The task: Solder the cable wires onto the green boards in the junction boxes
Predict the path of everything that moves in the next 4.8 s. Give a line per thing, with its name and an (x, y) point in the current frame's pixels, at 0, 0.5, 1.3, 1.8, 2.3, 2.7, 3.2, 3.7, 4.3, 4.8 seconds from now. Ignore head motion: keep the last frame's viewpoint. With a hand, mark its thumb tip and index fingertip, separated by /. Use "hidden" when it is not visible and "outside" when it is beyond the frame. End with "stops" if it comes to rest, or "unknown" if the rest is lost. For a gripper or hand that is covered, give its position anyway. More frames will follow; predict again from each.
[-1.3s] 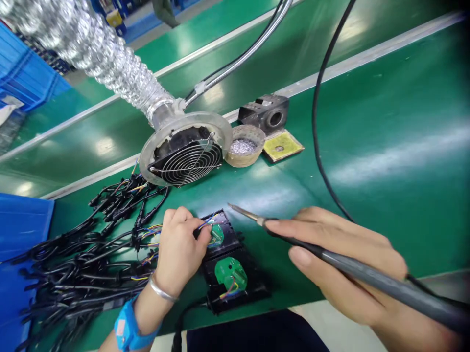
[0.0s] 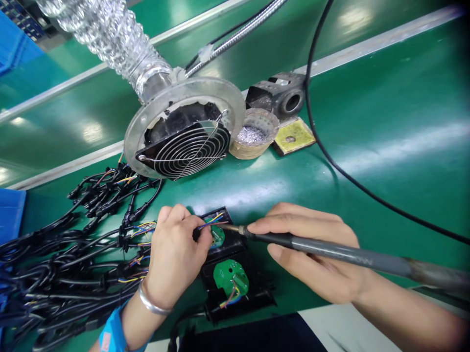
grey soldering iron: (338, 251) (339, 261) (373, 260) (289, 269) (284, 266) (371, 264) (343, 250) (322, 251) (317, 253) (320, 255)
black cable with coloured wires: (198, 231) (198, 231) (198, 231) (206, 241) (205, 232) (199, 229) stops
left hand: (205, 224)/(205, 228) (204, 223)/(204, 228) (207, 226)/(205, 226) (219, 236)/(224, 242) (209, 226)/(211, 229) (205, 224)/(208, 228) stops
right hand: (273, 241)/(251, 232) (275, 248)/(249, 236) (324, 240)/(324, 205) (248, 237)/(238, 238) (248, 233)/(233, 228) (316, 249)/(293, 232) (284, 240)/(263, 237) (270, 240)/(250, 243) (270, 241)/(248, 244) (290, 248)/(271, 244)

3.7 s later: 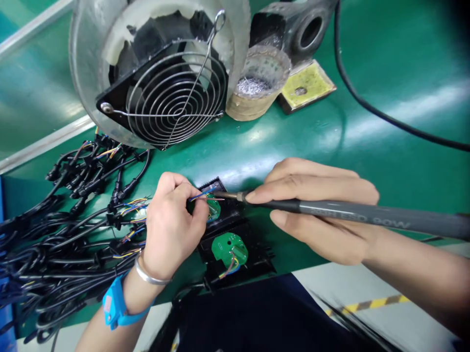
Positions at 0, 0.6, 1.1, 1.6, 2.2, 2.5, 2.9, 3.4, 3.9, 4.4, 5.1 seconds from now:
grey soldering iron: (338, 211) (332, 213) (338, 216) (376, 217) (295, 229) (258, 223) (305, 186) (261, 239) (259, 233) (262, 245) (392, 257)
black cable with coloured wires: (191, 202) (193, 202) (194, 202) (194, 203) (202, 201) (195, 204) (193, 206) (185, 202) (185, 202) (196, 206) (193, 208)
left hand: (198, 196)/(202, 200) (198, 196)/(201, 200) (198, 196)/(201, 200) (198, 197)/(200, 199) (210, 198)/(213, 195) (206, 199)/(210, 201) (209, 200)/(212, 203) (198, 195)/(205, 192) (195, 194)/(202, 187) (205, 200)/(212, 200) (198, 200)/(205, 202)
right hand: (272, 205)/(249, 210) (272, 206)/(247, 211) (297, 211)/(276, 208) (299, 196)/(279, 177) (255, 202)/(256, 183) (234, 191)/(231, 173) (277, 165)/(278, 148) (234, 212)/(226, 208) (239, 207)/(227, 203) (237, 214)/(227, 216) (302, 232)/(284, 211)

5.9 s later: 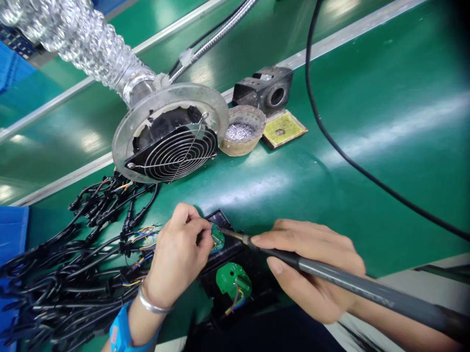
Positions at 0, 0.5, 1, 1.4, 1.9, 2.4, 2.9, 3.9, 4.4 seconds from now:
grey soldering iron: (334, 277) (335, 298) (285, 271) (275, 270) (274, 273) (280, 273) (335, 304) (304, 317) (335, 318)
left hand: (205, 227)/(210, 227) (204, 228)/(210, 230) (205, 228)/(210, 229) (208, 239)/(217, 233) (206, 232)/(213, 231) stops
right hand: (274, 255)/(255, 245) (287, 269)/(266, 261) (250, 248)/(241, 244) (243, 244)/(236, 238) (244, 246)/(232, 239) (253, 245)/(237, 236) (282, 276)/(257, 260) (278, 291)/(253, 281) (293, 288)/(270, 276)

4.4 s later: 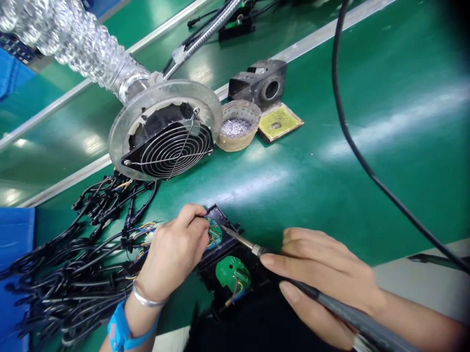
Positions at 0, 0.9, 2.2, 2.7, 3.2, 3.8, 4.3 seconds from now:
grey soldering iron: (323, 300) (261, 281) (250, 268) (251, 277) (253, 288) outside (327, 345)
black cable with coloured wires: (201, 235) (170, 269) (170, 269) (170, 269) (170, 269) hidden hidden
black cable with coloured wires: hidden hidden (76, 338) (85, 312) outside (190, 314) (190, 301)
black junction box with green board: (216, 233) (204, 236) (206, 228) (203, 228) (200, 228) (199, 220) (199, 220)
black junction box with green board: (235, 276) (227, 277) (229, 263) (225, 262) stops
left hand: (205, 228)/(206, 228) (122, 341)/(121, 307) outside/(87, 350) (89, 312)/(95, 302) outside/(2, 333) (226, 302)/(226, 290) (223, 294)/(213, 278)
right hand: (286, 275)/(263, 264) (238, 259)/(224, 261) (219, 252)/(211, 248) unknown

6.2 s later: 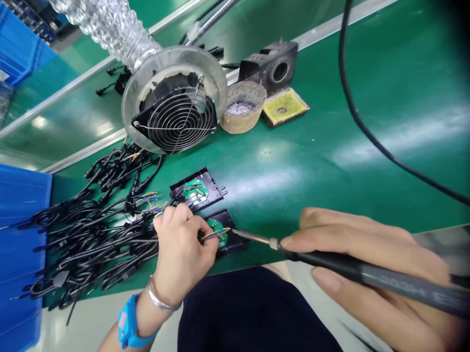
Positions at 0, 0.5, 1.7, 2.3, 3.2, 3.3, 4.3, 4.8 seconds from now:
grey soldering iron: (310, 258) (337, 257) (322, 248) (262, 247) hidden hidden (332, 270) (336, 275)
left hand: (205, 230)/(207, 237) (205, 229)/(205, 236) (205, 227)/(206, 235) (205, 228)/(206, 232) (207, 221)/(210, 225) stops

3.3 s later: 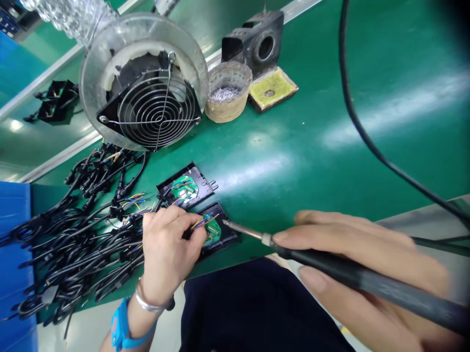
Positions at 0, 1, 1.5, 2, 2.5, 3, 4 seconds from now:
grey soldering iron: hidden (328, 271) (332, 275) (315, 248) (259, 246) (272, 260) (352, 275)

